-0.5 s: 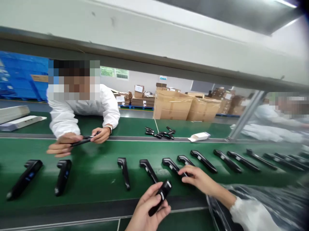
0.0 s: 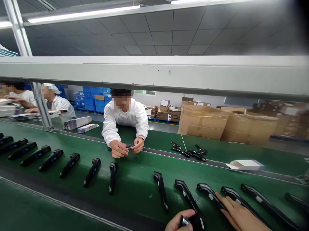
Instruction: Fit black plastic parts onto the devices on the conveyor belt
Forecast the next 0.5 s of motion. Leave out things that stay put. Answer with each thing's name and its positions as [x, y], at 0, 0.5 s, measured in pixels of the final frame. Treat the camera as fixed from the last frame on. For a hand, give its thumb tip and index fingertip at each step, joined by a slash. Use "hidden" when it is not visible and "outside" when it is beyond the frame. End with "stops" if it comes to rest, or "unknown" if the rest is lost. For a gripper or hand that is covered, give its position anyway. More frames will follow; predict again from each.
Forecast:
black plastic cover: [187, 220] [180, 213]
right hand: [227, 215]/[217, 196] [217, 197]/[214, 189]

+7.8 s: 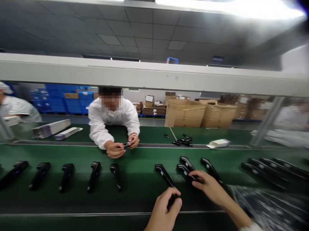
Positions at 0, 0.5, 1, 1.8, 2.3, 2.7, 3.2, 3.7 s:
black plastic cover: [172, 200] [182, 212] [193, 226] [190, 207] [195, 219] outside outside outside
black plastic cover: hidden hidden hidden hidden hidden hidden outside [222, 230]
right hand: [194, 182]/[189, 176] [209, 181]/[200, 171] [202, 172]/[204, 170] [205, 185]/[200, 178] [206, 181]/[206, 173] unknown

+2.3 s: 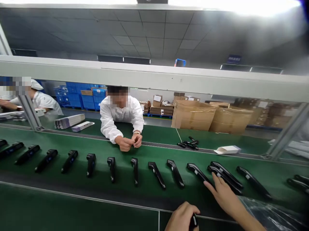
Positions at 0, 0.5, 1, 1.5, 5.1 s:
black plastic cover: [194, 222] outside outside outside hidden
left hand: outside/[198, 218] outside outside/[190, 230] outside [169, 218]/[171, 219]

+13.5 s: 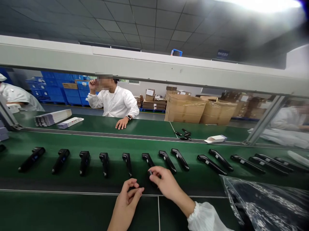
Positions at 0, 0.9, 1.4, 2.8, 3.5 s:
black plastic cover: hidden hidden hidden [225, 179] [192, 170]
clear plastic bag of black parts: [270, 207] [270, 207] outside outside outside
left hand: [140, 188]/[138, 182] [192, 208]/[197, 207] [264, 202]/[262, 190] outside/[243, 230] [195, 219]/[193, 217]
right hand: [152, 176]/[148, 173] [207, 225]/[200, 218] outside [234, 183]/[226, 175] [195, 173]/[191, 168]

